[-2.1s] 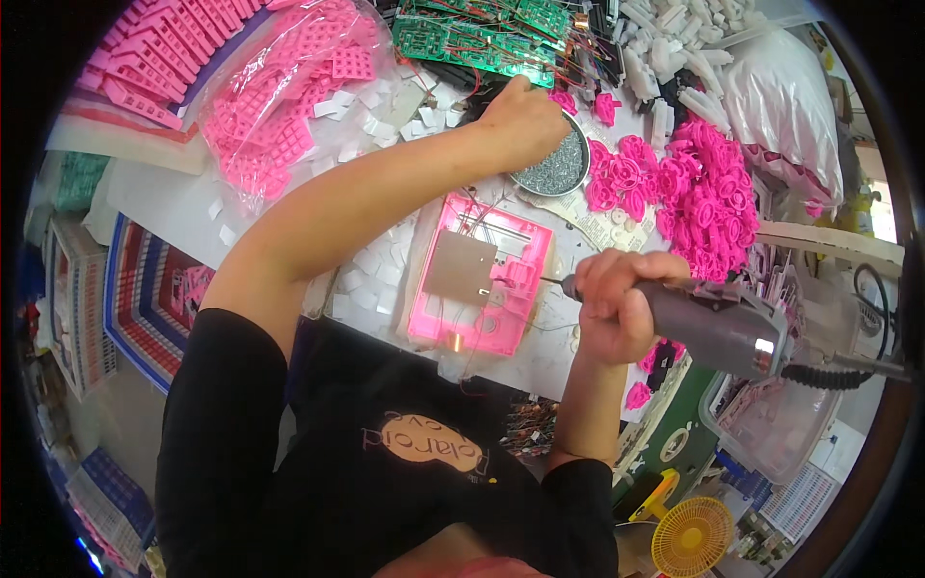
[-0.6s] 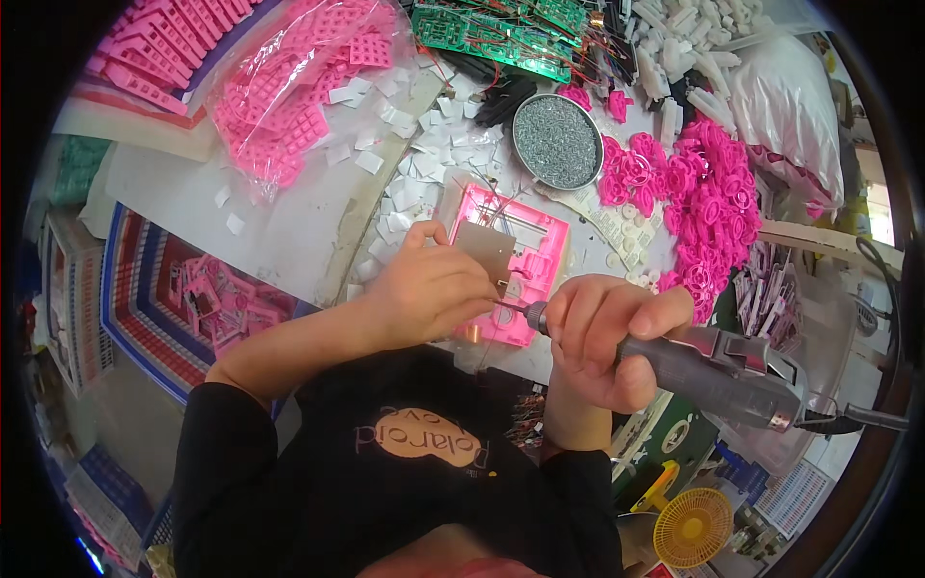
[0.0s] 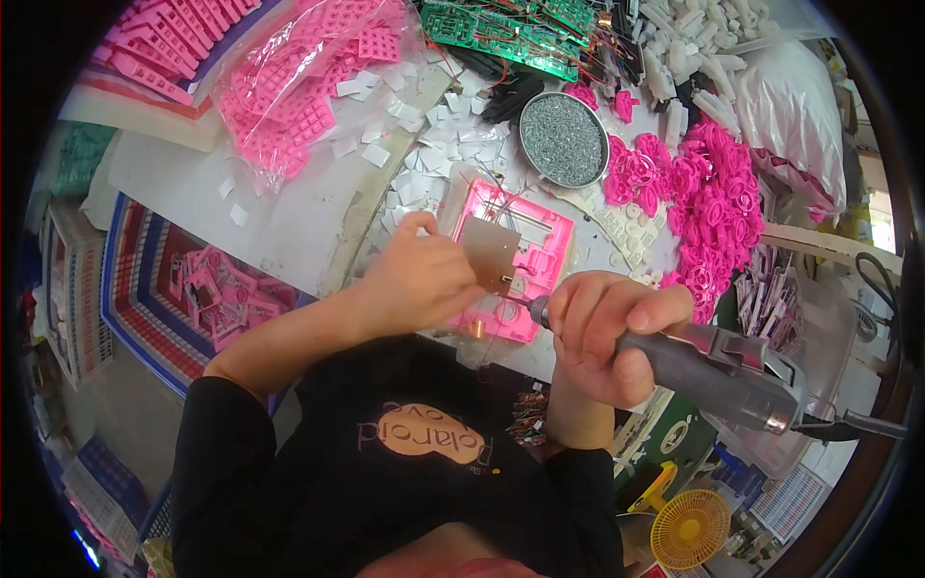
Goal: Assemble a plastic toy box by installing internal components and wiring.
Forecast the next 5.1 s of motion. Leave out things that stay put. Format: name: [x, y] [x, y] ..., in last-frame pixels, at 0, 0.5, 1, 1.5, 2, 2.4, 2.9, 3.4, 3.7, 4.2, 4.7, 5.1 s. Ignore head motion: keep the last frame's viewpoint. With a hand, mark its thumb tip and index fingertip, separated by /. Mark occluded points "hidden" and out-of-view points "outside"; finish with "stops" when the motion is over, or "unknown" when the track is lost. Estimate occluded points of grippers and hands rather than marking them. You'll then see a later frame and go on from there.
grey electric screwdriver: [694, 370] [616, 326] [588, 339] [637, 331] [599, 260] [661, 247] [758, 206] stops
small copper contact plate: [477, 329] [477, 329] [477, 329] [477, 329] [477, 329] [477, 329] [474, 312] [471, 293] stops
left hand: [467, 292]/[462, 289] [445, 301]/[439, 296] [455, 288]/[456, 282] [459, 283]/[462, 265] [438, 332]/[426, 322] [439, 359]/[437, 348] [462, 316]/[468, 309] [446, 274]/[450, 274] [452, 296]/[452, 299] [444, 293]/[447, 291] [450, 297]/[450, 292] [448, 300]/[449, 293]
right hand: [624, 373]/[640, 321] [513, 305]/[534, 278] [482, 309]/[499, 282] [526, 321]/[537, 277] [474, 238]/[499, 219] [562, 237]/[575, 166] [549, 292]/[564, 258] [477, 286]/[469, 286] [471, 298]/[472, 298] stops

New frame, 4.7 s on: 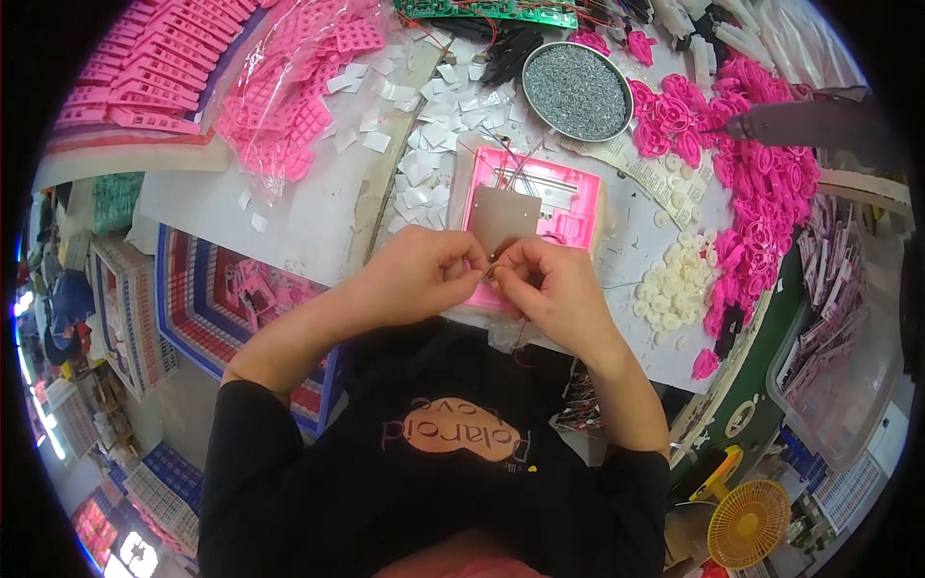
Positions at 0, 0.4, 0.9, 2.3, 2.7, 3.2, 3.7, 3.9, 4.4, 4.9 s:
left hand: [473, 277]/[473, 271] [471, 279]/[472, 273] [471, 279]/[471, 272] [470, 283]/[469, 282] [473, 286]/[471, 281] [468, 287]/[469, 278] [491, 286]/[488, 282] [489, 282]/[490, 277] [486, 268]/[491, 256] [480, 277]/[489, 269]
right hand: [500, 275]/[504, 275] [499, 276]/[504, 277] [499, 277]/[503, 279] [500, 282]/[503, 285] [498, 285]/[502, 287] [500, 285]/[504, 286] [506, 292]/[508, 275] [512, 291]/[516, 277] [509, 295]/[503, 274] [503, 295]/[496, 276]

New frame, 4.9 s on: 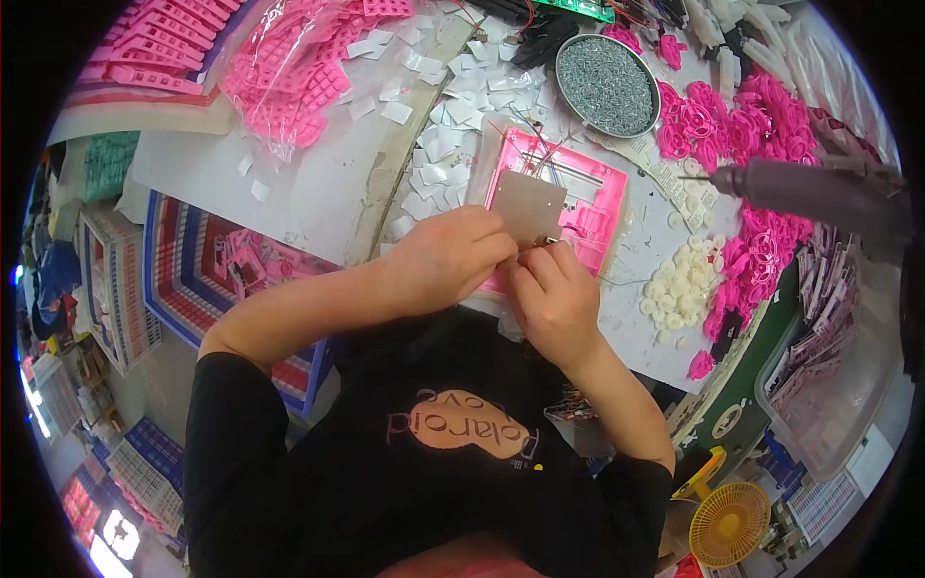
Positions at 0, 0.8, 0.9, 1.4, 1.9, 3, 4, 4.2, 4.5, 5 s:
thin red wire: hidden hidden hidden hidden hidden [531, 320] [505, 287] [515, 291] [529, 296] [551, 305]
left hand: [495, 263]/[505, 255] [469, 206]/[458, 211] [500, 182]/[490, 191] [509, 197]/[504, 202] [503, 218]/[501, 216] [512, 268]/[521, 258] [508, 256]/[511, 238] [532, 293]/[543, 281] [574, 268]/[577, 249] [524, 306]/[545, 288]
right hand: [516, 283]/[511, 262] [515, 301]/[507, 259] [515, 302]/[506, 261] [516, 288]/[506, 254] [508, 292]/[495, 247] [546, 278]/[552, 257] [528, 314]/[528, 296] [485, 338]/[486, 317] [501, 332]/[508, 317] [569, 310]/[577, 300]

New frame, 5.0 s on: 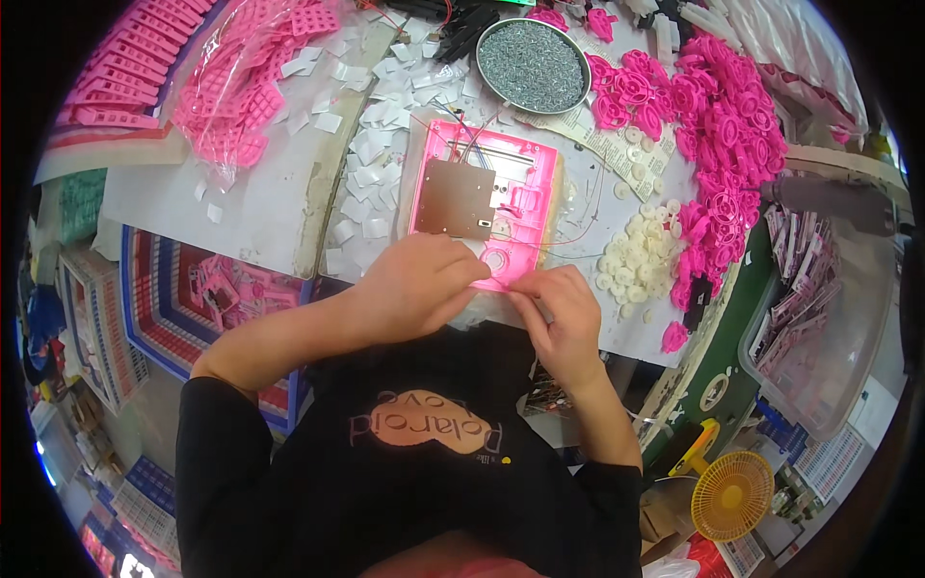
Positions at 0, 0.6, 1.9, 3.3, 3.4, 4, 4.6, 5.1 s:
thin red wire: [494, 289] [505, 281] [501, 286] [471, 272] stops
thin dark wires with metal terminal: [468, 143] [468, 143] [468, 143] [471, 148] [469, 148] [454, 149] [438, 127] [469, 128]
left hand: [469, 294]/[486, 272] [488, 290]/[490, 280] [470, 300]/[486, 287] [456, 198]/[464, 182] [452, 151]/[452, 134] [434, 183]/[428, 175] [438, 151]/[429, 145] [462, 126]/[445, 116]
right hand: [516, 293]/[523, 281] [523, 292]/[524, 274] [519, 300]/[514, 289] [484, 153]/[494, 150] [484, 154]/[494, 152] [490, 146]/[495, 141] [458, 132]/[464, 126] [497, 137]/[499, 136]

